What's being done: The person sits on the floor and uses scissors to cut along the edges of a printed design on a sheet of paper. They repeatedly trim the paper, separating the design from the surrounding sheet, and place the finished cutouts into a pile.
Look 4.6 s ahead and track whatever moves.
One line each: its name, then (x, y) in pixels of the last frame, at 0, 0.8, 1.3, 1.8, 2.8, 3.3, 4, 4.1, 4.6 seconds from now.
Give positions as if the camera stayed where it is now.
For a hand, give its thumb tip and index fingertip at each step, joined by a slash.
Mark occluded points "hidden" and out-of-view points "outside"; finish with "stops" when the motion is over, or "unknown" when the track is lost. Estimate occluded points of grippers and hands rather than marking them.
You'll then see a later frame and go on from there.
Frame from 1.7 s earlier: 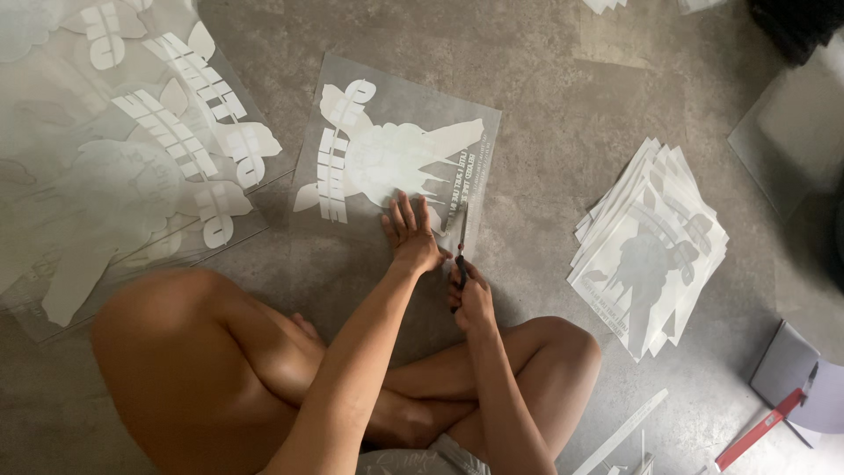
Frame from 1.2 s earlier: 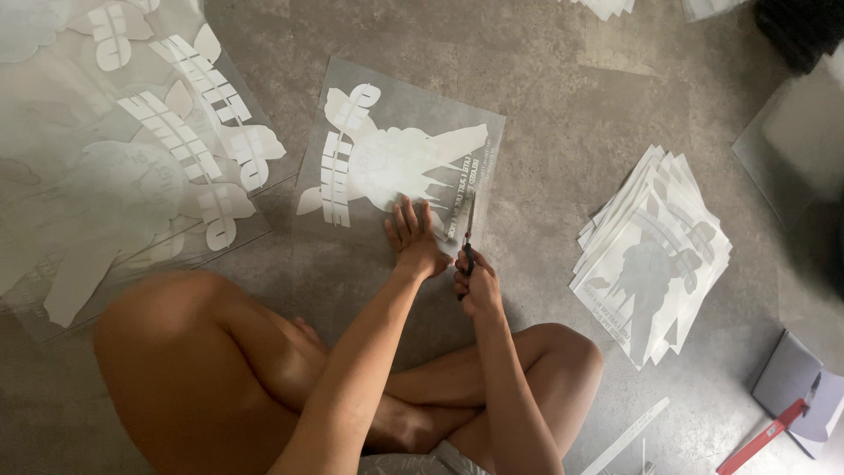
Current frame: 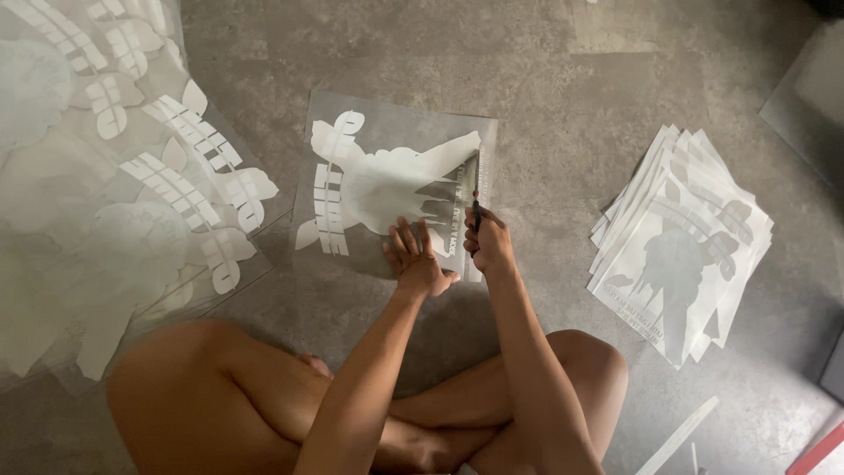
black-handled scissors: (476, 205) (476, 186) (521, 142) (561, 198) outside (689, 472) (677, 265) (641, 246) (496, 271)
single-design transfer film: (396, 185) (393, 187) (387, 185) (385, 188) (594, 170) (656, 268) (682, 241) stops
large ON TIME transfer film sheet: (132, 253) (132, 253) (132, 253) (132, 253) (132, 253) (132, 253) (132, 253) (132, 253) (74, 249)
film strip with small lettering: hidden (481, 222) (529, 111) (550, 168) outside hidden hidden hidden hidden
left hand: (458, 278)/(420, 221) (458, 278)/(419, 220) (456, 278)/(418, 221) (455, 279)/(420, 222) (619, 235)/(645, 231) (620, 288)/(630, 281) (306, 221)/(283, 188) (227, 243)/(195, 208) (164, 315)/(106, 275)
right hand: (469, 214)/(468, 213) (467, 190)/(465, 193) (499, 164)/(527, 148) (537, 212)/(559, 198) outside (663, 463)/(702, 466) (659, 283)/(667, 296) (628, 275)/(626, 261) (489, 293)/(503, 272)

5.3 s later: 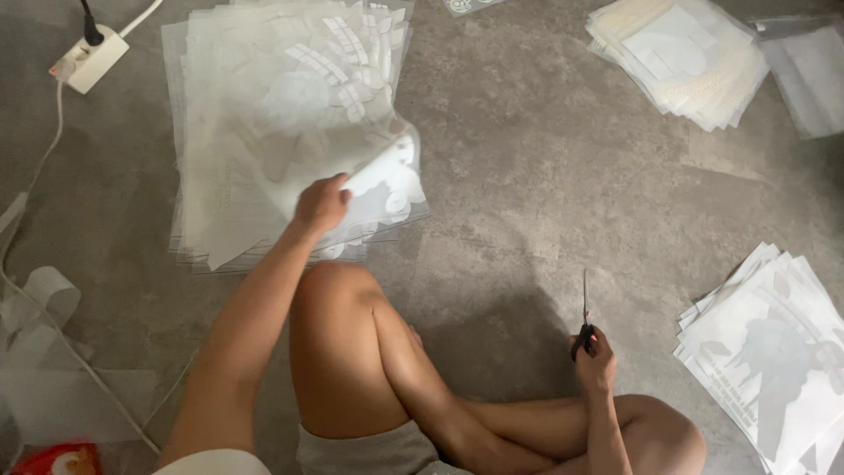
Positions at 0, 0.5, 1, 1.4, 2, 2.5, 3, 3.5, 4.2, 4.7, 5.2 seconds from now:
black-handled scissors: (585, 323) (590, 323) (592, 343) (572, 339) (560, 340) (557, 340) (558, 339) (558, 339) (564, 327) (569, 302) (582, 259)
large ON TIME transfer film sheet: (330, 165) (451, 188) (509, 214) (499, 198) (482, 189) (479, 186) (479, 187) (478, 188) (477, 184) (476, 184) (484, 179)
left hand: (346, 189)/(348, 182) (491, 280)/(492, 248) (589, 316)/(552, 263) (565, 275)/(546, 255) (558, 293)/(535, 256) (557, 300)/(535, 254) (558, 301)/(535, 254) (556, 303)/(535, 248) (555, 303)/(536, 248) (559, 303)/(534, 247) (563, 300)/(537, 246)
right hand: (576, 339)/(585, 327) (575, 338)/(591, 329) (591, 348)/(576, 351) (571, 341)/(560, 352) (556, 352)/(548, 351) (552, 353)/(544, 351) (550, 352)/(545, 347) (550, 350)/(548, 343) (556, 337)/(552, 332) (562, 314)/(560, 310) (575, 271)/(573, 270)

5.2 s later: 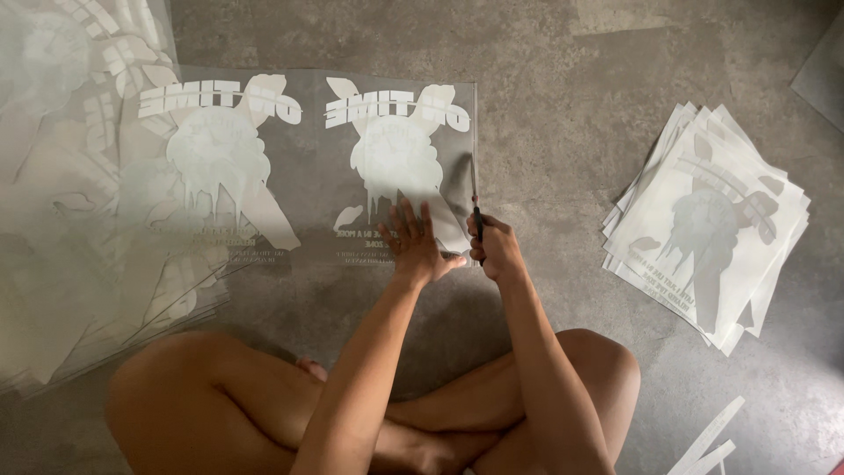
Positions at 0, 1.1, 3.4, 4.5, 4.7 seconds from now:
black-handled scissors: (475, 207) (478, 146) hidden (536, 158) (533, 191)
large ON TIME transfer film sheet: (303, 166) (305, 166) (358, 167) (353, 189) (349, 190)
left hand: (467, 261)/(423, 205) (463, 262)/(424, 204) (475, 300)/(450, 235) (462, 327)/(442, 261) (469, 314)/(446, 255)
right hand: (471, 223)/(468, 224) (472, 166)/(470, 163) outside (537, 181)/(546, 162) (520, 216)/(535, 199)

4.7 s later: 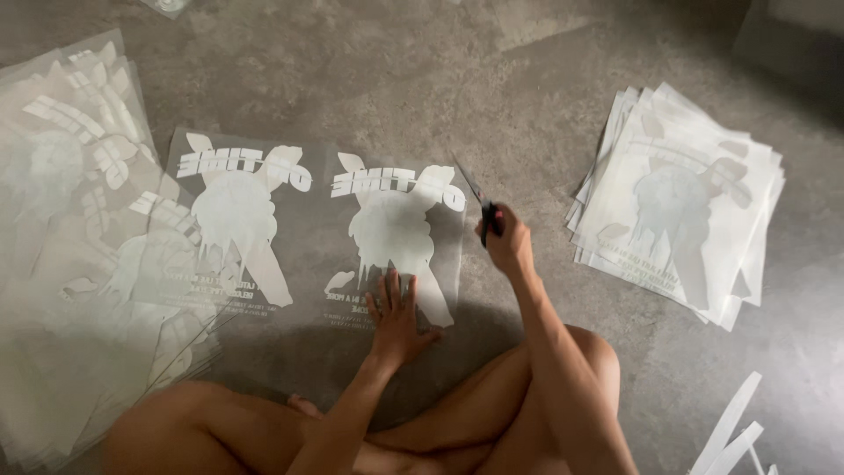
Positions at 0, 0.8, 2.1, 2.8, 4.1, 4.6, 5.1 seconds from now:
black-handled scissors: (484, 203) (405, 360) (402, 341) (390, 283) (381, 171) (478, 240) (487, 228)
large ON TIME transfer film sheet: (310, 234) (351, 226) (355, 221) (351, 221) (291, 232) (308, 235) (305, 258)
single-design transfer film: hidden hidden hidden hidden (433, 191) (464, 195) (451, 193)
left hand: (444, 331)/(413, 277) (382, 280)/(360, 264) (385, 300)/(324, 268) (384, 297)/(325, 266) (385, 294)/(327, 261) (436, 265)/(394, 257) (426, 230)/(414, 226)
right hand: (476, 228)/(489, 210) (403, 370)/(406, 378) (397, 357)/(401, 349) (386, 302)/(392, 288) (378, 190)/(391, 185) (481, 268)/(492, 246) (485, 257)/(501, 236)

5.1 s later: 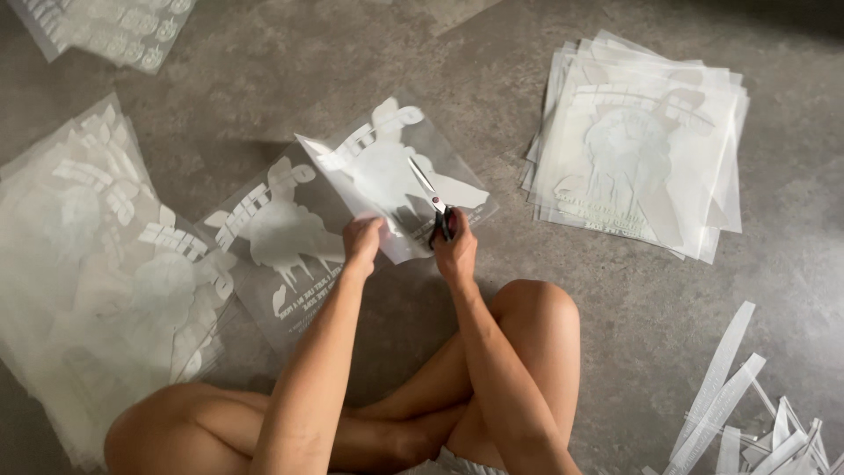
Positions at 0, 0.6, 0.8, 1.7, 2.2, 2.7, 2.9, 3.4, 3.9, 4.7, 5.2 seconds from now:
black-handled scissors: (437, 205) (426, 298) (425, 297) (417, 287) (418, 288) (418, 291) (417, 287) (414, 274) (413, 258) (400, 226) (397, 205)
single-design transfer film: (396, 178) (330, 210) (331, 213) (335, 206) (335, 208) (333, 209) (337, 207) stops
left hand: (380, 217)/(373, 216) (386, 240)/(379, 245) (389, 245)/(380, 252) (397, 247)/(390, 248) (397, 250)/(390, 251) (398, 246)/(356, 232) (403, 262)/(351, 242) stops
right hand: (440, 232)/(451, 210) (428, 298)/(423, 312) (424, 300)/(421, 315) (414, 292)/(416, 306) (414, 296)/(416, 309) (414, 300)/(418, 312) (414, 300)/(417, 313) (417, 289)/(415, 298) (412, 272)/(413, 277) (399, 235)/(403, 243) (397, 213)/(402, 222)

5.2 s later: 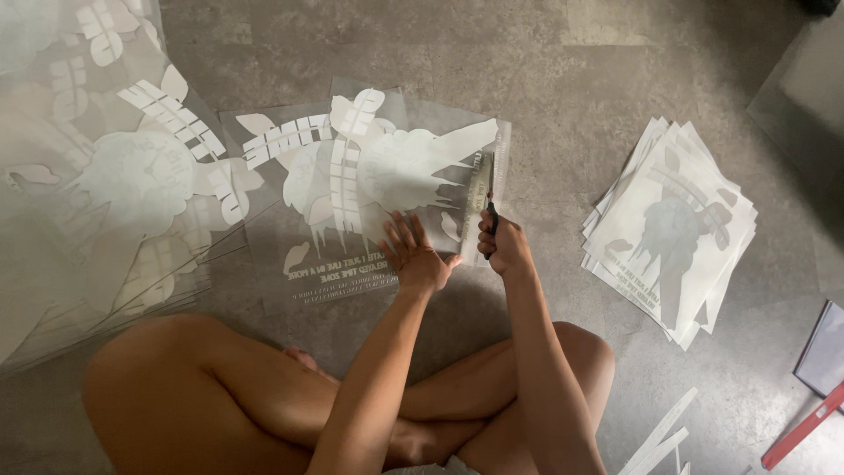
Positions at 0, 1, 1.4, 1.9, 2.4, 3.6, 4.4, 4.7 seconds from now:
black-handled scissors: (491, 205) (495, 179) (496, 168) (540, 139) (594, 255) (719, 340) (678, 304) (674, 307)
single-design transfer film: (415, 172) (414, 168) (412, 170) (411, 174) (419, 175) (668, 270) (675, 241) (682, 250)
film strip with small lettering: hidden (499, 208) (499, 208) (507, 199) (570, 276) (673, 465) stops
left hand: (459, 258)/(412, 216) (458, 260)/(411, 215) (457, 261)/(411, 215) (459, 261)/(412, 217) (456, 261)/(412, 216) (648, 298)/(662, 304) (543, 231)/(551, 215) (369, 208)/(359, 183)
right hand: (483, 211)/(491, 225) (485, 186)/(491, 195) (487, 171)/(491, 182) (512, 160)/(531, 154) (588, 276)/(595, 263) (699, 310)/(687, 329) (657, 286)/(660, 297) (654, 286)/(647, 297)

